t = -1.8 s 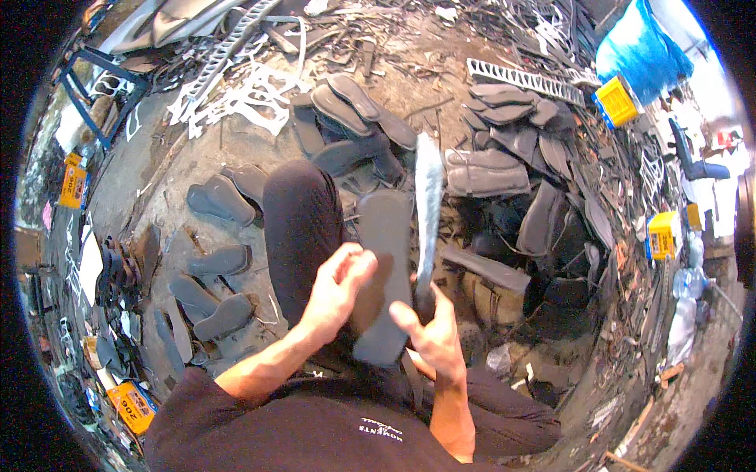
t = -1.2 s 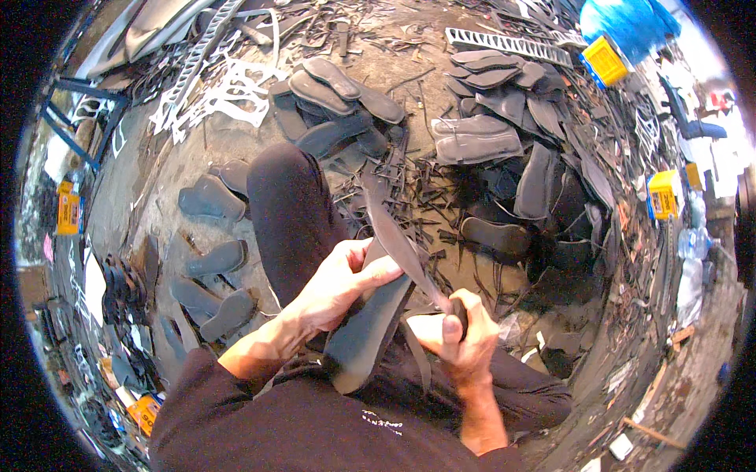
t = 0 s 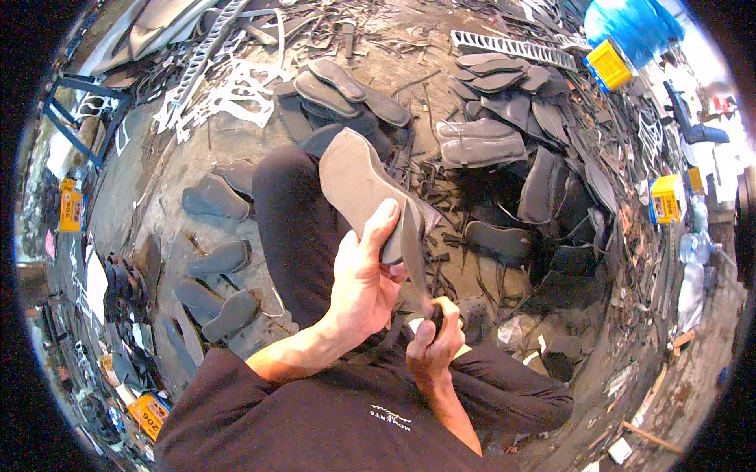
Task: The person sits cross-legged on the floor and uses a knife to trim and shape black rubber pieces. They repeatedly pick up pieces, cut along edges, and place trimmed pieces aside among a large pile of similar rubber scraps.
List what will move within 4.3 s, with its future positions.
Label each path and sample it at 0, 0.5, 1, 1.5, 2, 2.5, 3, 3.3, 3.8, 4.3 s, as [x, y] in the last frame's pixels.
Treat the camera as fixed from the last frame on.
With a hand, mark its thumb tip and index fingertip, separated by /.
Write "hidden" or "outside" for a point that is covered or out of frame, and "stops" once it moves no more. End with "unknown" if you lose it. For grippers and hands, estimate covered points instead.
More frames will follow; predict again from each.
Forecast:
long knife with black handle: [417, 265] [400, 261] [373, 188] [430, 191] [427, 240] [426, 260] [502, 232] [408, 245] [391, 208] [496, 211]
black rubber sole: [364, 195] [359, 221] [360, 227] [384, 274] [392, 288] [360, 286] [368, 166] [349, 191] [357, 211] [419, 251]
left hand: [384, 214]/[394, 213] [379, 260]/[385, 255] [378, 281]/[384, 271] [382, 226]/[387, 225] [415, 224]/[413, 224] [404, 287]/[402, 266] [369, 183]/[366, 184] [373, 207]/[370, 201] [370, 246]/[369, 239] [401, 262]/[401, 235]
right hand: [422, 318]/[433, 301] [420, 312]/[424, 308] [391, 232]/[394, 234] [395, 261]/[407, 248] [440, 292]/[434, 291] [462, 300]/[458, 313] [507, 272]/[473, 293] [431, 297]/[427, 301] [409, 234]/[398, 252] [445, 254]/[451, 242]

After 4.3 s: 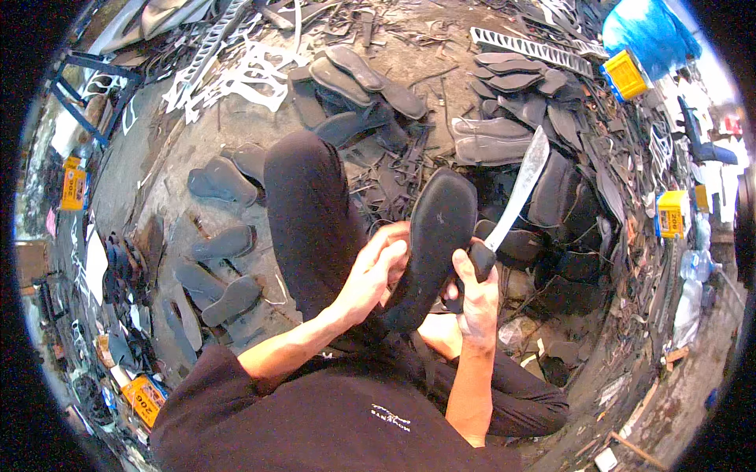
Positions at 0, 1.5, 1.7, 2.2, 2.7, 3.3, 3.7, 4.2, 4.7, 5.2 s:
long knife with black handle: [510, 212] [539, 222] [457, 267] [510, 179] [457, 252] [459, 255] [447, 257] [508, 212] [424, 252] [405, 200]
black rubber sole: [432, 248] [231, 185] stops
black rubber sole: [517, 242] [465, 217] [457, 212] [470, 262] [417, 294] [422, 324] [439, 345] [407, 157] [389, 186] [383, 202]
left hand: [412, 257]/[414, 229] [452, 228]/[451, 221] [446, 216]/[443, 215] [461, 279]/[455, 264] [429, 219]/[438, 228] [454, 281]/[457, 275] [482, 318]/[479, 315] [412, 199]/[411, 191] [405, 220]/[401, 206] [391, 247]/[386, 219]
right hand: [456, 252]/[462, 240] [527, 267]/[494, 271] [481, 312]/[467, 309] [516, 224]/[509, 231] [452, 309]/[446, 300] [495, 313]/[486, 313] [502, 286]/[495, 309] [509, 262]/[481, 274] [439, 309]/[436, 307] [411, 214]/[407, 219]

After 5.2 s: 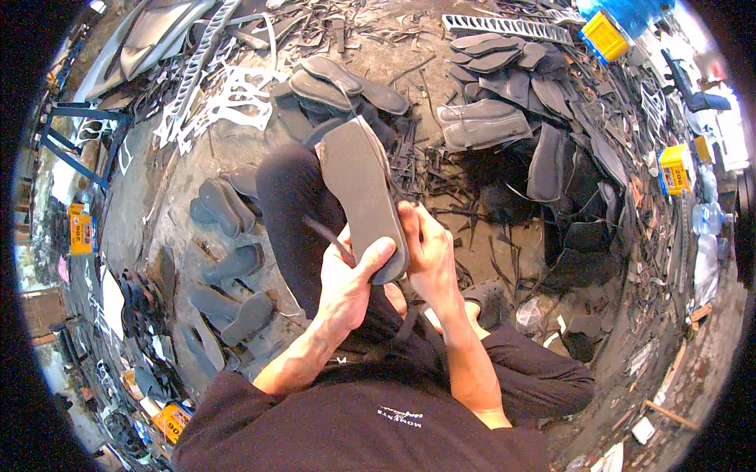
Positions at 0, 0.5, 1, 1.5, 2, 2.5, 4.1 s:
long knife with black handle: [395, 195] [453, 175] [463, 237] [436, 245] [467, 209] [413, 247] [539, 159]
black rubber sole: [364, 198] [403, 253] [412, 282] [382, 286] [349, 140] [352, 185] [225, 191]
left hand: [385, 242]/[378, 216] [400, 216]/[398, 202] [439, 233]/[432, 232] [432, 298]/[427, 277] [371, 187]/[362, 179] [377, 209]/[373, 205] [302, 186]/[276, 156]
right hand: [401, 207]/[402, 213] [417, 239]/[423, 230] [469, 265]/[457, 273] [468, 285]/[457, 304] [481, 261]/[458, 282] [432, 297]/[431, 300] [500, 170]/[491, 163]

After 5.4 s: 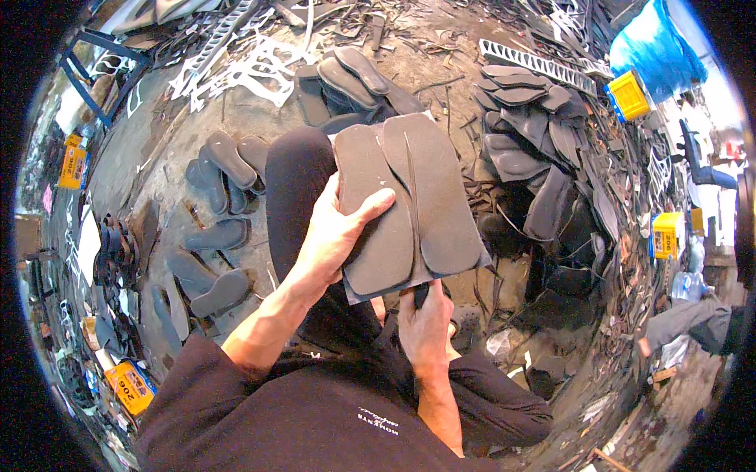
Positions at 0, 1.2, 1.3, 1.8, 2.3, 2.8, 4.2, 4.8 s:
long knife with black handle: [416, 224] [426, 259] [425, 276] [448, 285] [453, 242] [420, 254] [433, 247] [446, 275]
black rubber sole: [374, 212] [371, 296] [369, 302] [403, 323] [401, 178] [381, 180] [396, 262] [384, 264]
black rubber sole: [437, 195] [444, 220] stops
left hand: [391, 196]/[369, 171] [397, 224]/[411, 242] [401, 233]/[412, 250] [423, 266]/[424, 267] [415, 205]/[418, 200] [403, 219]/[401, 205] [401, 195]/[406, 202] [415, 263]/[413, 247]
right hand: [404, 290]/[414, 276] [436, 318]/[432, 309] [433, 331]/[436, 320] [502, 276]/[487, 298] [448, 301]/[450, 293] [425, 306]/[434, 298] [422, 288]/[421, 280] [477, 292]/[452, 306]

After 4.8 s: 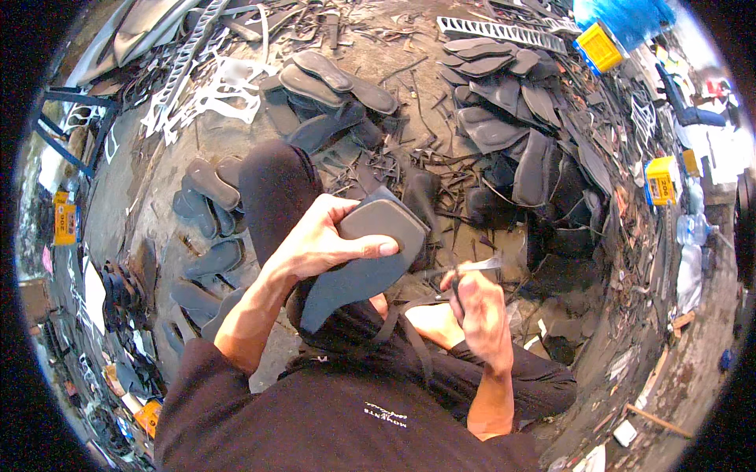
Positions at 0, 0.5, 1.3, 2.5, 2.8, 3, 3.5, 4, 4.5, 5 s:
long knife with black handle: [435, 260] [440, 230] [396, 230] [425, 228] [428, 228] [462, 190] [419, 243] [504, 159] [424, 244] [431, 258]
black rubber sole: [364, 260] [387, 308] [343, 188] [182, 145] [216, 180] [210, 187] stops
black rubber sole: [421, 203] [421, 203] [421, 203] [421, 203] [403, 206] [348, 197] [323, 192] [443, 249] [377, 248] [363, 265]
left hand: [398, 253]/[396, 237] [416, 283]/[395, 277] [364, 214]/[362, 212] [198, 156]/[203, 159] [231, 191]/[234, 192] [274, 182]/[260, 163] [368, 169]/[379, 177] [431, 268]/[430, 249] [382, 169]/[389, 184] [406, 254]/[403, 234]
right hand: [468, 272]/[448, 289] [464, 266]/[446, 286] [412, 270]/[413, 276] [414, 232]/[447, 218] [416, 243]/[441, 220] [436, 220]/[434, 210] [440, 289]/[431, 295] [490, 204]/[460, 214] [434, 290]/[430, 290] [464, 284]/[453, 299]

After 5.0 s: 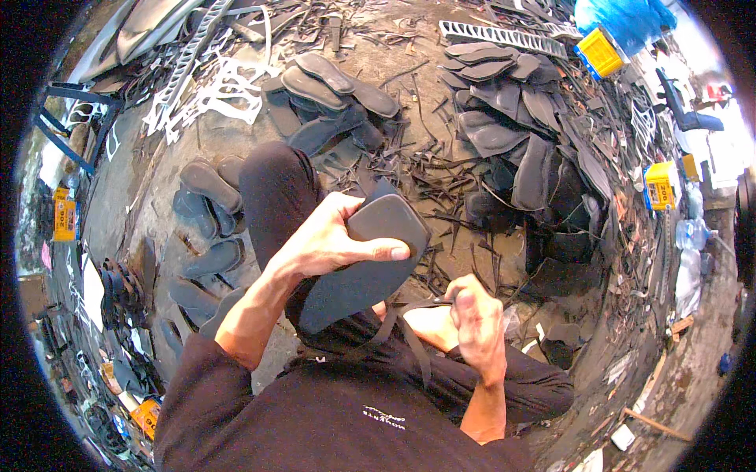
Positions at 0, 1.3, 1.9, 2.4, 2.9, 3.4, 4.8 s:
long knife with black handle: [430, 260] [389, 229] [366, 173] [409, 231] [418, 246] [500, 201] [456, 202]
black rubber sole: [364, 262] [339, 181] [338, 215] [371, 278] [375, 306] [362, 131] [382, 199]
left hand: [406, 255]/[403, 235] [354, 222]/[356, 213] [349, 263]/[364, 259] [358, 228]/[368, 227] [397, 251]/[409, 259] [327, 180]/[336, 173] [394, 244]/[388, 217]
right hand: [463, 286]/[452, 300] [407, 267]/[409, 281] [386, 212]/[392, 221] [389, 309]/[399, 286] [445, 299]/[444, 296] [508, 243]/[471, 264] [417, 254]/[420, 238]

